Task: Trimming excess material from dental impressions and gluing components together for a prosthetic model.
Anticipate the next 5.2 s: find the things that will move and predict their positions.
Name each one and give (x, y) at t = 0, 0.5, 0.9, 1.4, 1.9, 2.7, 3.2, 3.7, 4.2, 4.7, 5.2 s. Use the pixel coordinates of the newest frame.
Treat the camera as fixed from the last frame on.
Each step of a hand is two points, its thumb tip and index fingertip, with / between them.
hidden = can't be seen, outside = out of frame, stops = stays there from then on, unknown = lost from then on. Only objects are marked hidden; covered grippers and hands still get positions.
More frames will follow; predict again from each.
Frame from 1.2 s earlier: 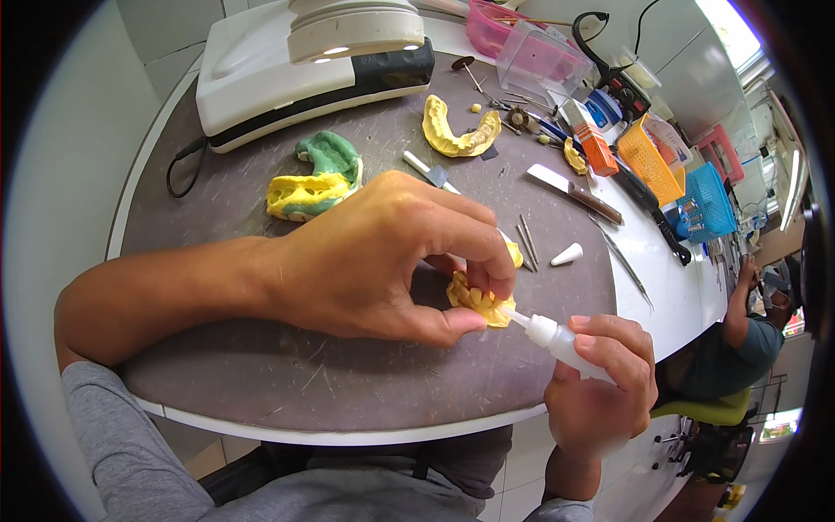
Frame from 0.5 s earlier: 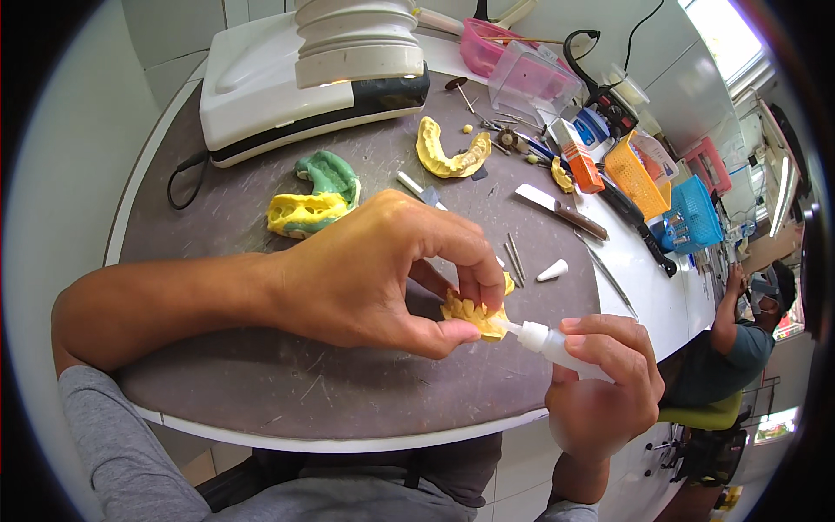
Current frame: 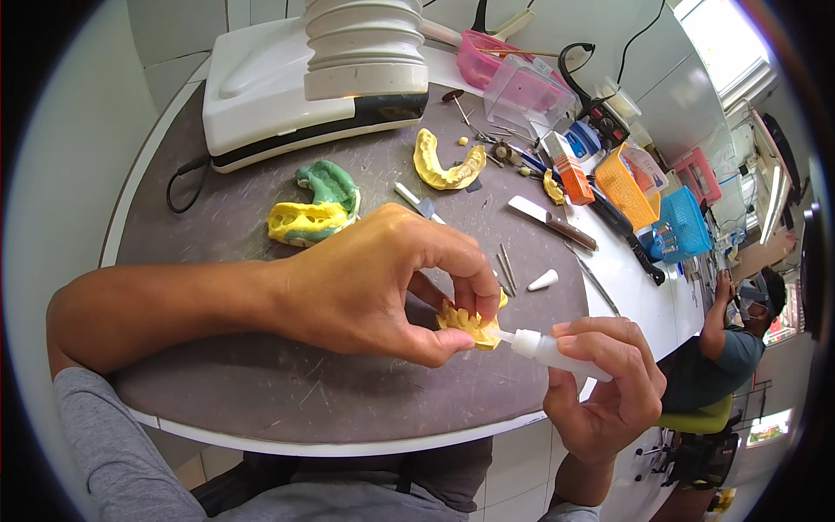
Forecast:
small white glue bottle: (553, 352) (553, 352) (554, 349) (555, 349) (569, 345) (561, 343) (563, 347) stops
right hand: (553, 364)/(566, 338) (552, 362)/(565, 337) (553, 361)/(566, 334) (554, 361)/(565, 335) (561, 354)/(584, 332) (556, 354)/(572, 328) (558, 357)/(572, 332) (550, 366)/(563, 341) (551, 364)/(564, 341) (546, 365)/(558, 342) (554, 360)/(570, 334)

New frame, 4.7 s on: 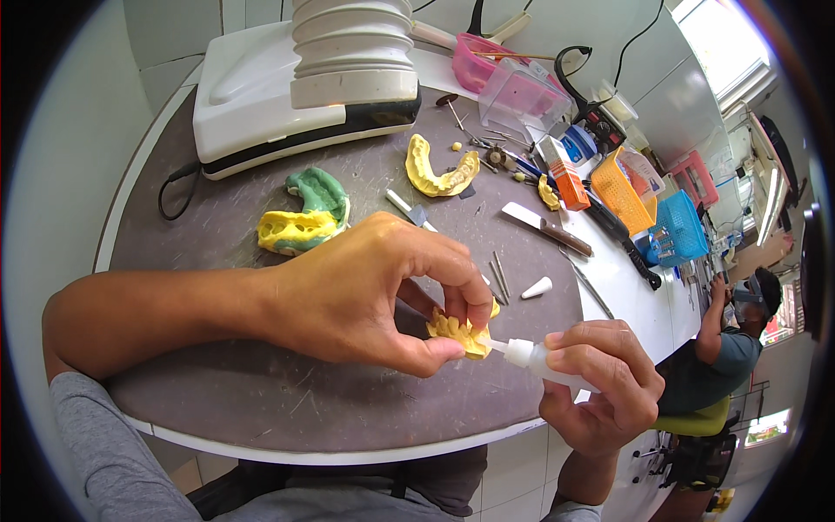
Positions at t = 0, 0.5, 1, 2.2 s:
yellow dental cast: (463, 333) (463, 334) (477, 324) (462, 329)
small white glue bottle: (547, 361) (550, 358) (584, 325) (602, 304)
right hand: (539, 373)/(551, 351) (547, 367)/(563, 343) (582, 334)/(594, 310) (596, 314)/(623, 288)

